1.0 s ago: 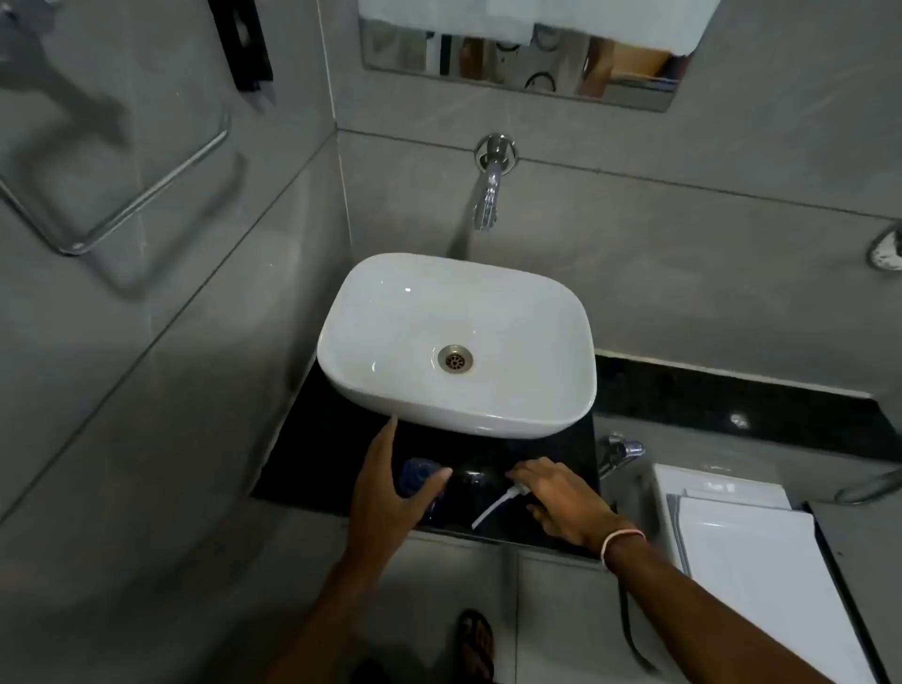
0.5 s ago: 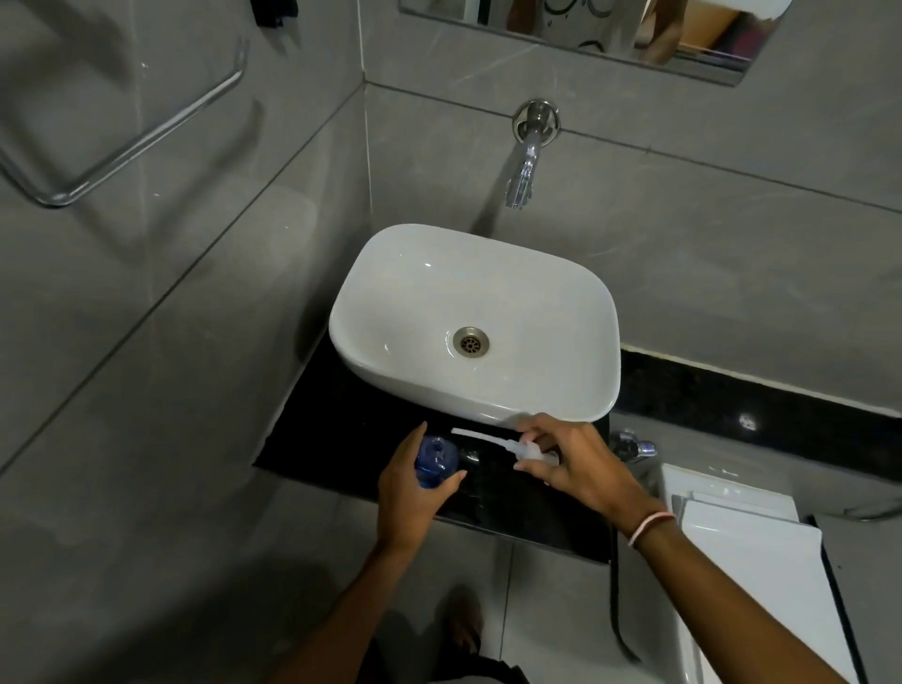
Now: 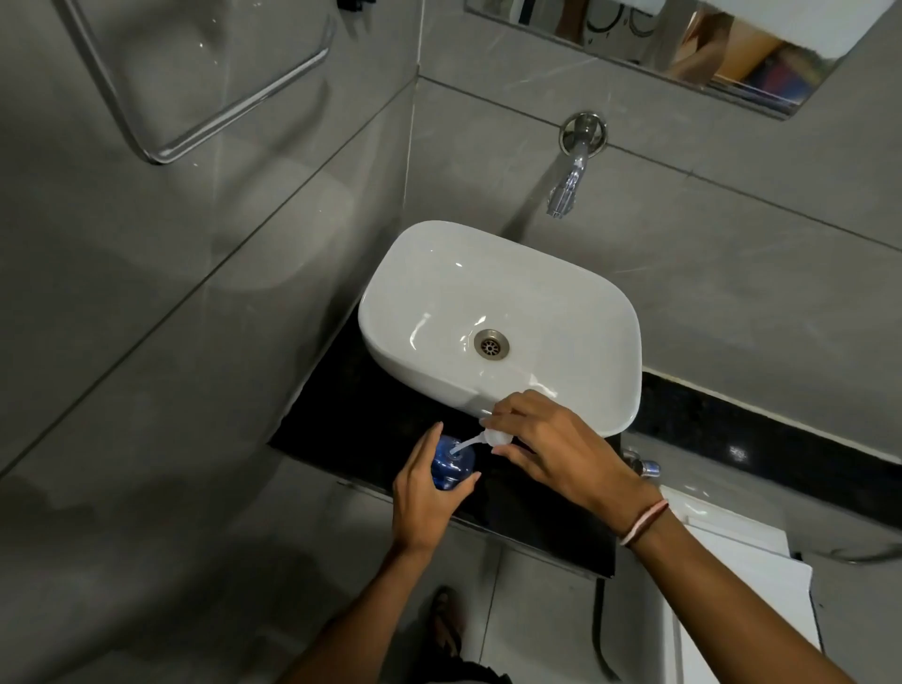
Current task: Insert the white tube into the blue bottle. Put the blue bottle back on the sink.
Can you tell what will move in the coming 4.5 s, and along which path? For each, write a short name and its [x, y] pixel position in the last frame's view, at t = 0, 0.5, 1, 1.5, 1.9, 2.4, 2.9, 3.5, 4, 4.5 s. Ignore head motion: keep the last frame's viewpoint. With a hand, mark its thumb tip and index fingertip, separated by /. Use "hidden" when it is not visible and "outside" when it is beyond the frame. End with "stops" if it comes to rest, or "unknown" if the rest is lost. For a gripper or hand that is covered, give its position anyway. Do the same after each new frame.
blue bottle: [451, 464] [446, 468] [447, 468] [446, 467] [447, 467] [445, 468] [444, 467] [447, 466] [448, 464] [417, 452]
white pump with tube: [492, 437] [456, 448] [456, 445] [459, 448] [459, 449] [459, 447] [458, 446] [459, 448] [455, 447] [430, 432]
left hand: [478, 481]/[438, 430] [473, 484]/[433, 426] [471, 475]/[433, 426] [469, 474]/[433, 425] [471, 474]/[433, 425] [466, 483]/[434, 431] [466, 485]/[433, 435] [467, 478]/[433, 432] [468, 476]/[434, 430] [437, 473]/[403, 428]
right hand: [495, 445]/[480, 422] [448, 466]/[452, 433] [448, 472]/[451, 417] [445, 471]/[450, 399] [453, 463]/[453, 417] [443, 458]/[460, 423] [447, 454]/[460, 424] [460, 475]/[458, 421] [456, 474]/[465, 419] [435, 444]/[432, 428]

